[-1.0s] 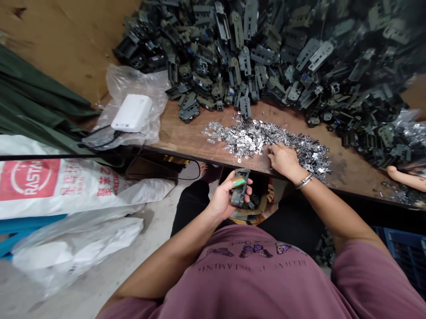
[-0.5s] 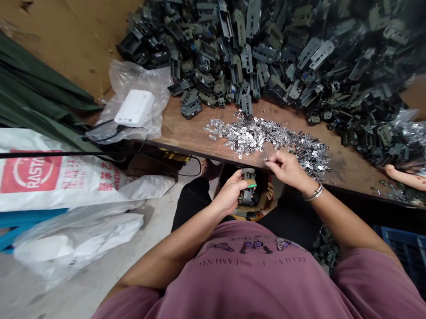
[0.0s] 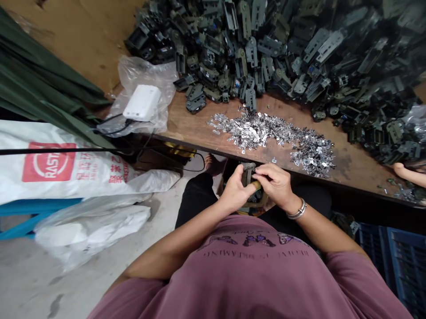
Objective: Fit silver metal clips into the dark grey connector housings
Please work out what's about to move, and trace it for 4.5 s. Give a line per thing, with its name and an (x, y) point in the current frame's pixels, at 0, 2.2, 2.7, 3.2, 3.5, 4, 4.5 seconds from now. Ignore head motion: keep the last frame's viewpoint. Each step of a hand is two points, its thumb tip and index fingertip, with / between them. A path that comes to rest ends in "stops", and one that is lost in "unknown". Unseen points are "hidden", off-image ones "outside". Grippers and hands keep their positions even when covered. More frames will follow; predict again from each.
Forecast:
dark grey connector housing: (251, 99) hidden (246, 158) (253, 168) (259, 177) (252, 185) (251, 183)
silver metal clip: hidden hidden hidden (273, 158) (268, 172) (261, 182) hidden
left hand: (259, 183)/(253, 173) (258, 174)/(251, 176) (254, 161)/(255, 160) (264, 174)/(256, 168) (269, 186)/(262, 172) (265, 196)/(258, 182) (263, 195)/(252, 181)

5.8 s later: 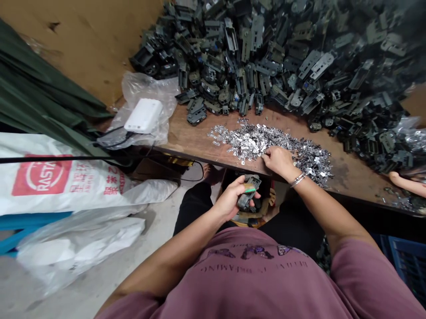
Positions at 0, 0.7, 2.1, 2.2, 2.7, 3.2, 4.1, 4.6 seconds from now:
dark grey connector housing: hidden hidden hidden hidden hidden hidden (246, 108) (240, 143)
silver metal clip: hidden (269, 159) (257, 186) (256, 186) hidden hidden hidden hidden
left hand: (253, 187)/(254, 183) (254, 186)/(250, 186) (261, 197)/(256, 186) (261, 197)/(255, 187) (262, 200)/(252, 197) unknown
right hand: (266, 154)/(267, 156) (277, 161)/(276, 162) (260, 188)/(254, 188) (260, 189)/(254, 188) (265, 195)/(259, 187) (269, 192)/(265, 188) (240, 111)/(244, 114) (244, 150)/(251, 156)

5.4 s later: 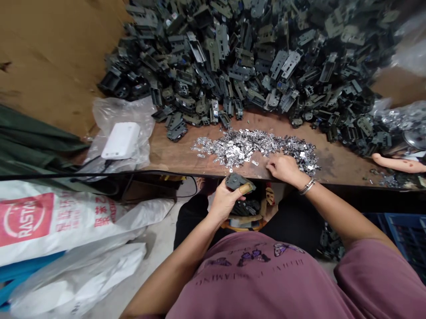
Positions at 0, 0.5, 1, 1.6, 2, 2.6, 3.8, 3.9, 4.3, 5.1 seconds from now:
dark grey connector housing: (239, 183) (240, 186) (245, 185) (243, 198) (243, 202) (239, 207) (236, 200) (235, 199) (234, 201) (236, 203)
silver metal clip: hidden (268, 167) (257, 178) hidden hidden hidden hidden hidden hidden hidden
left hand: (250, 186)/(242, 183) (252, 190)/(243, 185) (258, 191)/(247, 182) (255, 208)/(244, 195) (252, 212)/(246, 195) (246, 204)/(246, 195) (242, 202)/(241, 190) (242, 202)/(240, 192) (243, 202)/(239, 195) (243, 209)/(236, 205)
right hand: (269, 163)/(271, 165) (274, 167)/(273, 167) (262, 179)/(261, 181) (260, 193)/(257, 192) (255, 192)/(252, 187) (247, 192)/(243, 187) (240, 195)/(235, 197) (240, 195)/(235, 197) (242, 197)/(236, 199) (244, 205)/(233, 202)

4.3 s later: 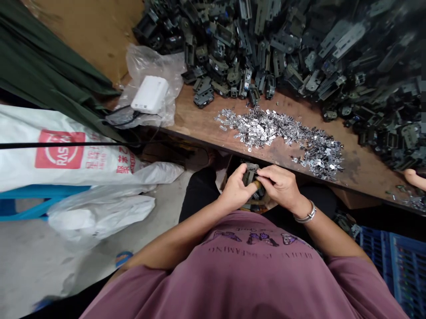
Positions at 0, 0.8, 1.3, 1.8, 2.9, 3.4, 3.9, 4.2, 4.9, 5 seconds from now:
dark grey connector housing: (251, 178) (252, 181) (237, 175) (230, 173) hidden hidden hidden hidden hidden hidden
dark grey connector housing: (254, 95) (254, 95) (254, 95) (254, 95) hidden (241, 170) (260, 175) (259, 174) (259, 180) (257, 180)
silver metal clip: hidden hidden hidden hidden hidden hidden (294, 159) (288, 163) (270, 177) (273, 179)
left hand: (258, 182)/(256, 174) (256, 189)/(251, 182) (245, 173)/(242, 177) (230, 165)/(229, 175) (258, 182)/(254, 178) (251, 175)/(253, 168) (271, 183)/(263, 179) (270, 182)/(261, 177) (265, 189)/(264, 175) (264, 191)/(261, 177)
right hand: (260, 176)/(254, 177) (260, 185)/(250, 179) (261, 187)/(255, 184) (261, 181)/(256, 180) unknown

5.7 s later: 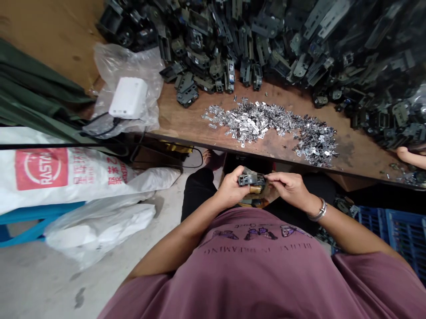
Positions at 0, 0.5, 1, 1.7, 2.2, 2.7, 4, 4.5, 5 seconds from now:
dark grey connector housing: (252, 180) (254, 183) (254, 186) (250, 183) (248, 181) (236, 173) (235, 180) (217, 179) hidden
left hand: (258, 189)/(251, 180) (260, 192)/(256, 180) (260, 194)/(255, 181) (256, 191)/(249, 178) (250, 183)/(253, 175) (247, 164)/(244, 165) (249, 175)/(240, 182) (222, 160)/(231, 171) (246, 168)/(242, 173)
right hand: (270, 181)/(265, 182) (267, 185)/(260, 186) (267, 187)/(259, 186) (263, 180)/(259, 177) (257, 175)/(251, 166) (268, 138)/(268, 140) (263, 176)/(257, 172) (261, 163)/(257, 163) (232, 91)/(238, 81)

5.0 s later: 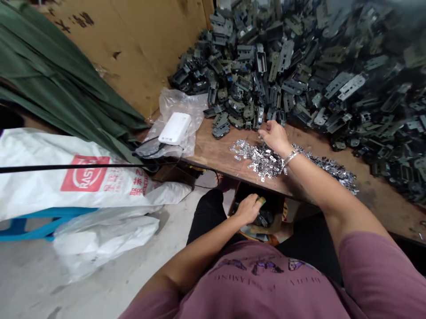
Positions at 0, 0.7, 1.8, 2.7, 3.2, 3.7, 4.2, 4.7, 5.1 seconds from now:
dark grey connector housing: (259, 117) (258, 202) (277, 200) (273, 212) (272, 210) (273, 198) (273, 200) (260, 203) hidden
silver metal clip: hidden hidden hidden hidden hidden (286, 180) (280, 196) hidden hidden
left hand: (264, 201)/(259, 207) (266, 211)/(271, 195) (292, 212)/(280, 201) (287, 223)/(278, 206) (283, 209)/(280, 200) (281, 197)/(279, 186) (281, 208)/(274, 200) (267, 203)/(261, 209) unknown
right hand: (261, 132)/(266, 124) (275, 196)/(267, 202) (297, 197)/(294, 198) (290, 209)/(285, 205) (286, 198)/(278, 194) (285, 184)/(287, 185) (282, 199)/(275, 199) (284, 208)/(279, 198) (279, 201)/(275, 199)

